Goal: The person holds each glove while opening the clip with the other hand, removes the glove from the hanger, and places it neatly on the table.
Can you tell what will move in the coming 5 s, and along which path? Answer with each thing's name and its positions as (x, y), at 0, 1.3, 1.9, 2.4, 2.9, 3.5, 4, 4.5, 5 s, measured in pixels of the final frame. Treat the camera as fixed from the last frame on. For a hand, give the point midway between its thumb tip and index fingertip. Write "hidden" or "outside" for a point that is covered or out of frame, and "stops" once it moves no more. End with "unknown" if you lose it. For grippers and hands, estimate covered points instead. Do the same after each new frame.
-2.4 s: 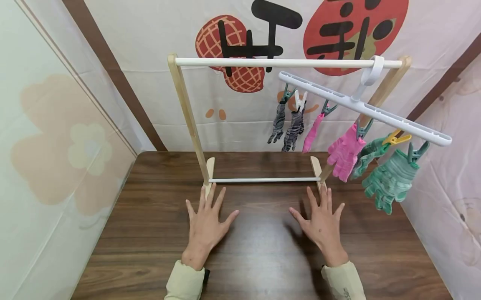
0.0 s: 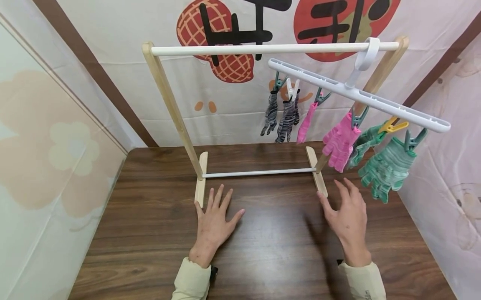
green knit glove: (387, 168) (387, 168) (390, 163) (387, 170) (383, 177) (379, 181) (375, 183) (372, 184) (371, 187)
right hand: (318, 187) (387, 177) (397, 169) (389, 165) (380, 172) (378, 177) (372, 181) (370, 183) (367, 185)

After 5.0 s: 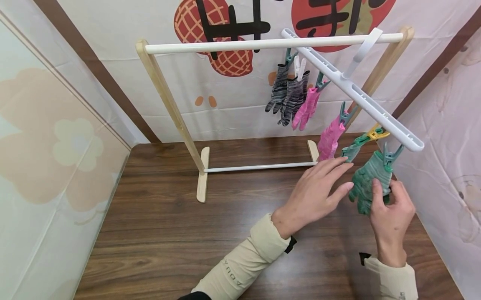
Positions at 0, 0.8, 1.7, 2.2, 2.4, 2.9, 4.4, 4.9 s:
green knit glove: (371, 180) (374, 183) (373, 190) (372, 193) (372, 194) (368, 206) (368, 203) (372, 206)
teal clothes clip: (390, 156) (390, 156) (383, 158) (379, 159) (378, 160) (380, 161) (415, 149) (415, 149)
left hand: (342, 174) (367, 157) (372, 158) (371, 162) (370, 161) (375, 158) (326, 153) (296, 148)
right hand: (367, 177) (364, 180) (362, 186) (359, 187) (359, 188) (362, 195) (368, 194) (373, 198)

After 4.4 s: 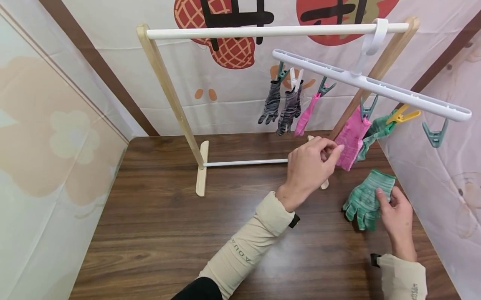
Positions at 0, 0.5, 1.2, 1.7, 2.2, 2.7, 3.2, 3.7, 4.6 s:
green knit glove: (368, 199) (372, 204) (382, 206) (378, 207) (378, 208) (383, 207) (381, 202) (389, 198) (389, 198)
left hand: (329, 148) (298, 143) (236, 140) (208, 145) (193, 147) (186, 145) (189, 149) stops
right hand: (368, 190) (374, 194) (376, 192) (379, 196) (379, 197) (382, 193) (367, 204) (367, 201) (361, 185)

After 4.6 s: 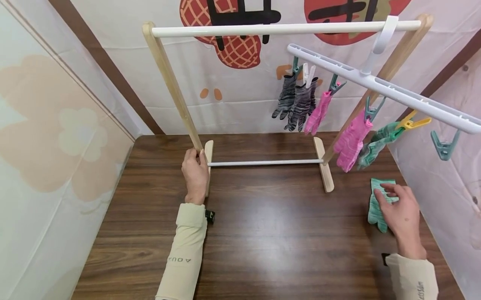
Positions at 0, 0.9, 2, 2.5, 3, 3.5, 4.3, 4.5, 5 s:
green knit glove: (378, 142) (378, 142) (385, 135) (388, 140) (376, 153) (375, 158) (378, 162) (377, 163) (373, 165)
white plastic clip hanger: (365, 79) (365, 79) (365, 79) (367, 83) (361, 80) (360, 80) (358, 79) stops
left hand: (193, 150) (194, 150) (192, 151) (192, 150) (192, 150) (190, 151) (222, 145) (238, 144) (281, 140)
right hand: (369, 189) (359, 161) (355, 146) (361, 144) (356, 154) (354, 160) (354, 164) (352, 165) (351, 168)

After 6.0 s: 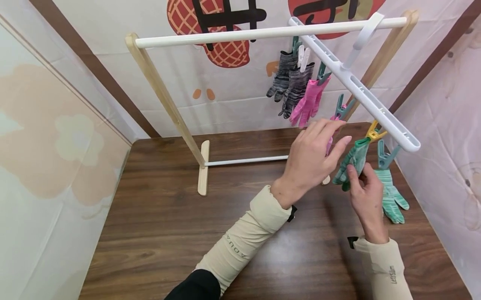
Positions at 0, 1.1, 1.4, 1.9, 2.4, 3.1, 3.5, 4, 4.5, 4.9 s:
green knit glove: (353, 162) (350, 175) (345, 185) (350, 182) (349, 185) (353, 178) (354, 174) (353, 174) (351, 174) (341, 182)
yellow clothes clip: (375, 133) (365, 131) (365, 130) (362, 129) (363, 129) (392, 112) stops
left hand: (337, 131) (368, 134) (368, 132) (365, 132) (369, 132) (364, 135) (337, 140) (294, 146) (264, 153) (242, 156)
right hand: (339, 165) (336, 167) (337, 167) (337, 170) (339, 178) (341, 188) (342, 189) (342, 190) (342, 190) (337, 192)

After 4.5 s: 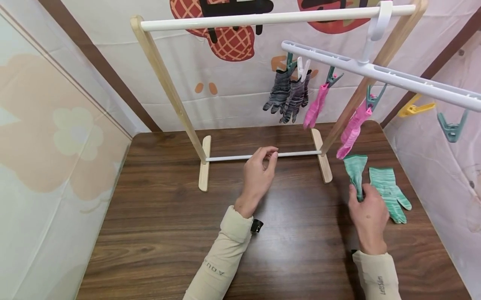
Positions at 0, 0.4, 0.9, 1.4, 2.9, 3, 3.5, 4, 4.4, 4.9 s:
green knit glove: (356, 173) (345, 181) (339, 196) (337, 196) (335, 199) stops
left hand: (267, 150) (245, 153) (224, 152) (198, 148) (192, 147) stops
right hand: (345, 189) (340, 191) (332, 199) (332, 200) (325, 200) (326, 200) (333, 180) (331, 153) (330, 141) (331, 147)

